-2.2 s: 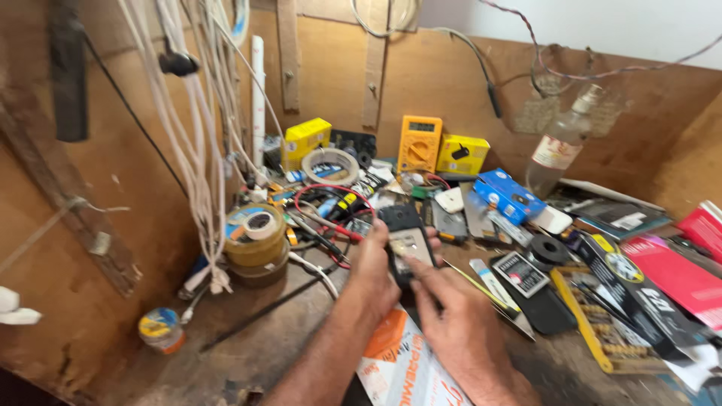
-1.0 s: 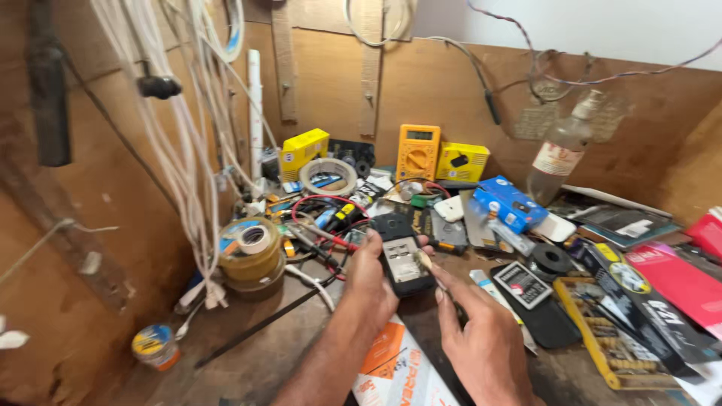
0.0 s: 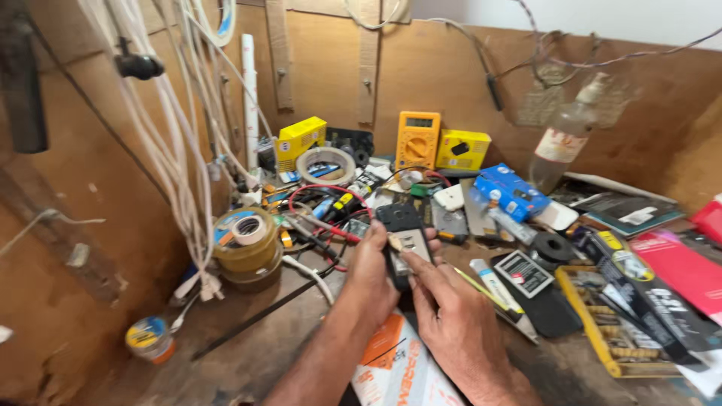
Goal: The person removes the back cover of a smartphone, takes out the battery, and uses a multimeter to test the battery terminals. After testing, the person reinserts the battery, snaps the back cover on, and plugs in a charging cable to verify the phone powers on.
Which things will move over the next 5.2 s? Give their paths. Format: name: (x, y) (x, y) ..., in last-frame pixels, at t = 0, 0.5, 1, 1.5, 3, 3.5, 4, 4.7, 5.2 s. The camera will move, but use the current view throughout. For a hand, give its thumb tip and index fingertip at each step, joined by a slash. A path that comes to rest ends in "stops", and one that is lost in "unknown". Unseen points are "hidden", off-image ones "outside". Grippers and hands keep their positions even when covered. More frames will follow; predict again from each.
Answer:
green and white toothbrush: (421, 284) (433, 295) (451, 290) (439, 276) (493, 329) stops
left hand: (374, 223)/(419, 227) (361, 218)/(397, 213) (360, 216)/(398, 211) (373, 218)/(404, 213) (372, 213)/(411, 221) (376, 212)/(414, 218) stops
right hand: (418, 283)/(412, 254) (423, 301)/(416, 269) (444, 294)/(445, 265) (433, 272)/(432, 248) (539, 285)/(544, 276) (511, 278)/(536, 278) (513, 282)/(532, 281) (515, 281)/(526, 273) (510, 276)/(520, 271)

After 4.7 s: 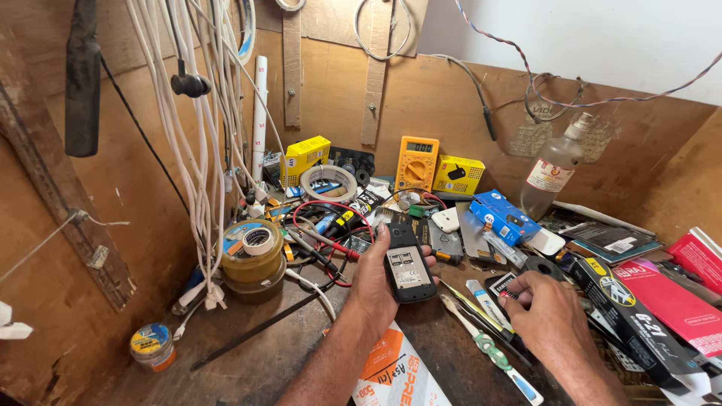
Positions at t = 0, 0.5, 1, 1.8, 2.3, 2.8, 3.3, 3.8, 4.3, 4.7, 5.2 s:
small red and white SIM card: (503, 295) hidden hidden (409, 264) (409, 269) (407, 270) (409, 267) (407, 266) stops
right hand: (506, 301)/(516, 293) (502, 296)/(511, 291) (438, 278)/(436, 264) (420, 270)/(421, 259) (436, 280)/(429, 253) (421, 305)/(413, 263) (434, 301)/(429, 255) (427, 300)/(424, 255) (419, 304)/(417, 259) (416, 308)/(415, 265) (414, 311)/(412, 259)

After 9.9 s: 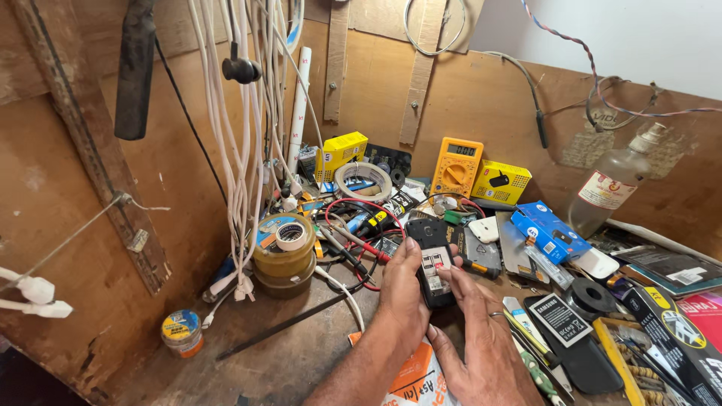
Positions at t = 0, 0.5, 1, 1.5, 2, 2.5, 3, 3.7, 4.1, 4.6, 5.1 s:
left hand: (408, 239)/(435, 239) (409, 240)/(435, 238) (409, 240)/(437, 238) (410, 240)/(437, 237) (400, 240)/(430, 237) (402, 240)/(431, 239) (399, 241)/(429, 238) (402, 241)/(433, 240) (403, 241)/(435, 239) (405, 240)/(436, 239) (448, 266)/(448, 245)
right hand: (434, 333)/(456, 265) (436, 335)/(459, 264) (436, 335)/(463, 263) (436, 335)/(466, 261) (434, 336)/(449, 267) (434, 334)/(456, 260) (432, 334)/(455, 261) (428, 334)/(441, 261) (431, 334)/(442, 263) (434, 334)/(447, 267) (494, 306)/(519, 273)

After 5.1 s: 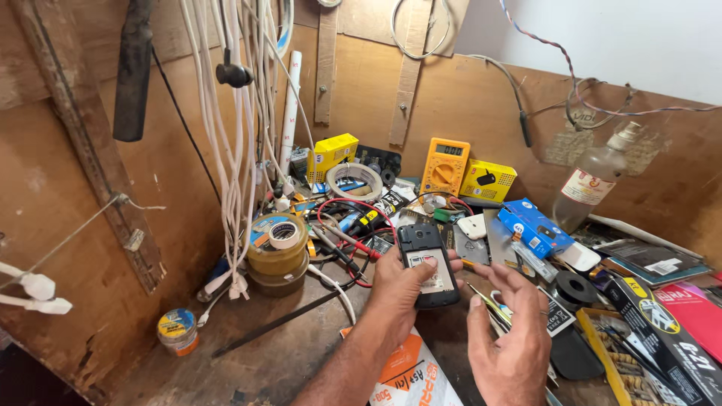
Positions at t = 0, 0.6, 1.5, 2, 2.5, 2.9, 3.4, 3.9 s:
black smartphone: (428, 267) (434, 273) (432, 265) (434, 264) (431, 260) (432, 263) (435, 260) (421, 253)
Samsung phone battery: (555, 312) (539, 309) (511, 281) (469, 277) (463, 276) (463, 265) (438, 272) (479, 289)
left hand: (434, 262)/(434, 242) (420, 244)/(440, 248) (404, 237)/(434, 234) (411, 232)/(439, 231) (407, 232)/(437, 234) (406, 229)/(439, 232) (409, 229)/(439, 232) (401, 228)/(423, 233)
right hand: (477, 298)/(500, 265) (529, 318)/(553, 296) (517, 282)/(507, 274) (476, 271)/(484, 239) (479, 267)/(463, 259) (486, 268)/(478, 258) (458, 266)/(448, 250) (502, 281)/(502, 272)

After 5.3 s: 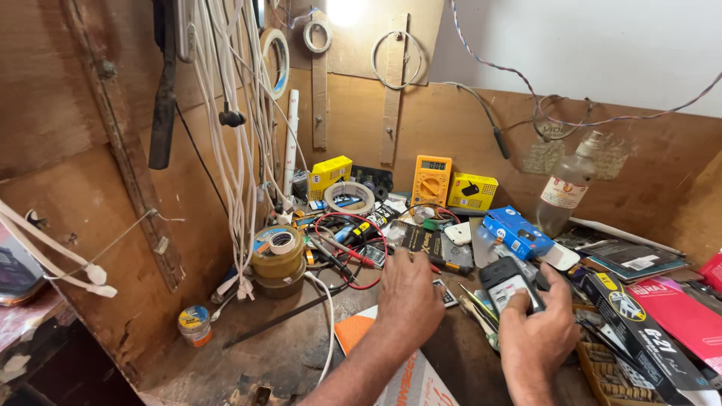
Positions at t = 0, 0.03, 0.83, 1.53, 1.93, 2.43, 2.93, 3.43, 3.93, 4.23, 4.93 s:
black smartphone: (510, 292) (509, 291) (502, 306) stops
Samsung phone battery: (443, 295) (443, 295) (444, 293) (427, 308) (426, 308) (433, 306) (436, 271) (418, 270) (418, 268) (418, 269) (421, 280)
red multimeter probe: (357, 256) (357, 256) (357, 256) hidden hidden (381, 246) (403, 263) (398, 251) (453, 249) (440, 258) (442, 257)
black multimeter probe: (341, 266) (341, 266) (341, 266) hidden hidden (361, 237) (385, 253) (387, 254) (387, 259) (390, 256) (377, 231)
left hand: (443, 291)/(426, 269) (440, 294)/(421, 270) (428, 277)/(433, 271) (350, 247)/(326, 221) (356, 248)/(332, 231) (373, 233)/(378, 237) (400, 248)/(400, 248) (402, 260)/(401, 257) (402, 243)/(404, 244) (396, 236)/(402, 244) (391, 237)/(395, 234)
right hand: (522, 292)/(546, 268) (521, 292)/(545, 269) (431, 292)/(437, 265) (422, 298)/(429, 280) (423, 300)/(429, 287) (414, 307)/(424, 289) (425, 272)/(429, 266) (398, 272)/(408, 260) (443, 258)/(451, 256) (429, 278)/(430, 272) (431, 275)/(442, 271)

